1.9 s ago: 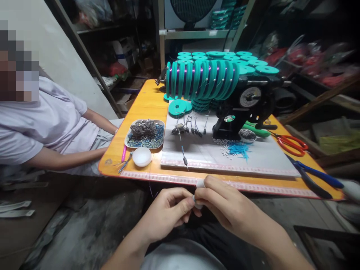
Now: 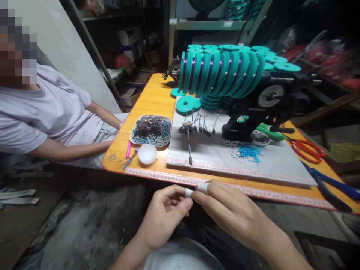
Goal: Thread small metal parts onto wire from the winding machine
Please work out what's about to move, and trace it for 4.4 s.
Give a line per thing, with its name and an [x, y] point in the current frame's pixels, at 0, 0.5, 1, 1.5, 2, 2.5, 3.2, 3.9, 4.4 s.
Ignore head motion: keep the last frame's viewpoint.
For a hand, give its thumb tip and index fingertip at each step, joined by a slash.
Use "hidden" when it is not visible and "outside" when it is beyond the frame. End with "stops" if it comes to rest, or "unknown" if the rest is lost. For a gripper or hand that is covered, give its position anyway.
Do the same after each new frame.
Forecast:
fishing line with grey sinker: [190, 160] [189, 158] [188, 157] [187, 157] [191, 158] [193, 160] [205, 160] [206, 157] [197, 150]
thin pink line: hidden hidden hidden hidden hidden [240, 202] [247, 156] [242, 153] [235, 142]
left hand: [192, 198]/[194, 200] [196, 201]/[189, 208] [191, 201]/[190, 211] [190, 201]/[185, 212] [201, 204]/[195, 207] [203, 204]/[198, 212] [229, 195]/[226, 192] [243, 197]/[231, 197] [214, 180]/[206, 191]
right hand: [204, 202]/[193, 200] [206, 202]/[192, 195] [205, 193]/[197, 196] [252, 197]/[253, 188] [266, 206]/[253, 187] [265, 229]/[259, 231] [230, 231]/[224, 207] [270, 222]/[267, 212] [236, 177]/[220, 170]

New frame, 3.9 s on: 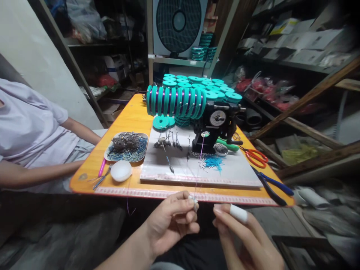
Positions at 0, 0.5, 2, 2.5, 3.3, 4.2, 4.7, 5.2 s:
fishing line with grey sinker: [172, 169] [164, 163] [171, 166] [166, 169] [171, 170] [174, 168] [177, 166] [179, 167]
thin pink line: [199, 164] [192, 155] [192, 163] [194, 164] [197, 166] [203, 150] [197, 164] [199, 166]
left hand: [197, 202]/[191, 203] [177, 189]/[170, 200] [181, 193]/[180, 201] [174, 197]/[180, 203] [177, 202]/[185, 208] [186, 198]/[182, 209] [191, 202]/[187, 210] [196, 202]/[194, 208]
right hand: [222, 222]/[214, 212] [193, 184]/[179, 180] [191, 199]/[184, 201] [196, 207]/[193, 206] [201, 210]/[197, 212] [197, 179]/[186, 174] [187, 207]/[186, 207] [193, 210]/[193, 214]

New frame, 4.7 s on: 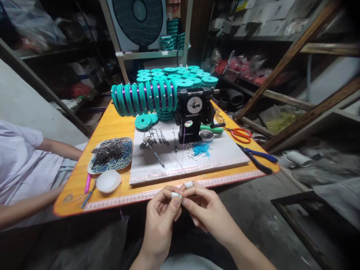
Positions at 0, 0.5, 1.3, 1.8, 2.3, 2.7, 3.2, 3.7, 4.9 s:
fishing line with grey sinker: [162, 164] [164, 165] [171, 162] [164, 169] [155, 174] [161, 168] [157, 168] [165, 160] [167, 169]
thin pink line: [182, 156] [184, 159] [189, 161] [192, 162] [187, 160] [185, 160] [182, 148] [183, 139] [186, 153]
left hand: [181, 196]/[179, 204] [185, 195]/[185, 201] [197, 196]/[196, 202] [191, 203]/[196, 210] [178, 204]/[187, 208] [177, 203]/[187, 209] [170, 200]/[179, 201] [166, 193]/[174, 197] [179, 193]/[176, 202]
right hand: [178, 201]/[179, 201] [185, 202]/[186, 207] [206, 202]/[201, 205] [217, 212]/[205, 212] [204, 208]/[193, 214] [201, 207]/[192, 214] [181, 186]/[170, 193] [172, 168]/[164, 175] [182, 207]/[184, 213]

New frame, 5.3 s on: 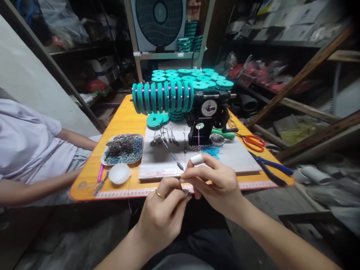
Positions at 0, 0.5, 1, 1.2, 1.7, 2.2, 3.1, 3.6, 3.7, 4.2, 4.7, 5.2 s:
thin pink line: [199, 143] [199, 140] [197, 153] [198, 153] [199, 140] [199, 152] [198, 154] [197, 149] [198, 153] [199, 141] [198, 153] [198, 144]
left hand: [183, 195]/[192, 199] [183, 188]/[188, 193] [192, 185]/[183, 196] [194, 185]/[184, 196] [187, 194]/[196, 200] [194, 189]/[186, 200] [191, 189]/[184, 199] [188, 192]/[184, 201] [189, 190]/[183, 201] [186, 199]/[197, 203] [191, 190]/[186, 202] [188, 195]/[186, 204]
right hand: [188, 175]/[182, 180] [181, 166]/[179, 170] [195, 195]/[191, 198] [190, 198]/[194, 198] [182, 172]/[184, 175] [193, 198]/[193, 201] [191, 201]/[192, 202] [197, 187]/[190, 186] [197, 195]/[192, 200] [186, 175]/[184, 180] [191, 201]/[190, 209] [196, 181]/[191, 184]

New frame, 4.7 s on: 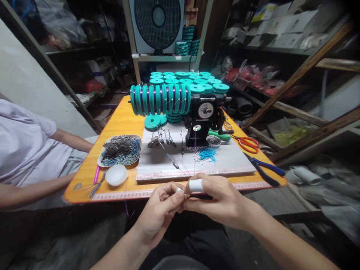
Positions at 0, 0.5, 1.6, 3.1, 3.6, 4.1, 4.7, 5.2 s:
fishing line with grey sinker: [175, 165] [176, 164] [172, 164] [171, 164] [171, 164] [173, 164] [167, 167] [167, 166]
thin pink line: [195, 154] [195, 146] [193, 146] [192, 162] stops
left hand: [188, 191]/[183, 203] [184, 196]/[183, 205] [183, 197]/[185, 205] [184, 201]/[185, 207] [183, 201]/[185, 205] [187, 201]/[190, 206] [185, 201]/[190, 206] [184, 202]/[187, 205]
right hand: [188, 202]/[187, 210] [193, 182]/[188, 184] [189, 177]/[184, 178] [198, 205]/[197, 199] [199, 208]/[199, 204] [200, 206]/[198, 205] [199, 206]/[198, 206] [199, 201]/[185, 195]

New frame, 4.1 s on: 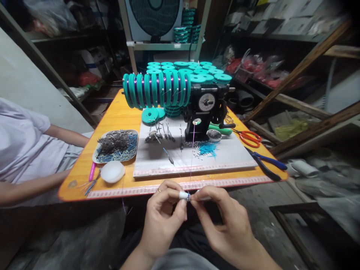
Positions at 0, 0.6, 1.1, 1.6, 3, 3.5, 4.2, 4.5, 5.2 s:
fishing line with grey sinker: [171, 160] [165, 163] [165, 162] [164, 163] [169, 162] [168, 163] [167, 164] [163, 166] [170, 161]
left hand: [186, 199]/[190, 204] [184, 198]/[189, 203] [183, 200]/[186, 202] [182, 201]/[188, 204] [193, 199]/[193, 206] stops
right hand: [200, 203]/[198, 203] [199, 204]/[198, 205] [199, 199]/[184, 193] [198, 201]/[186, 198] [197, 209]/[195, 215] [200, 206]/[200, 216] [197, 210]/[195, 213] [197, 208]/[194, 211] [199, 211]/[188, 212]

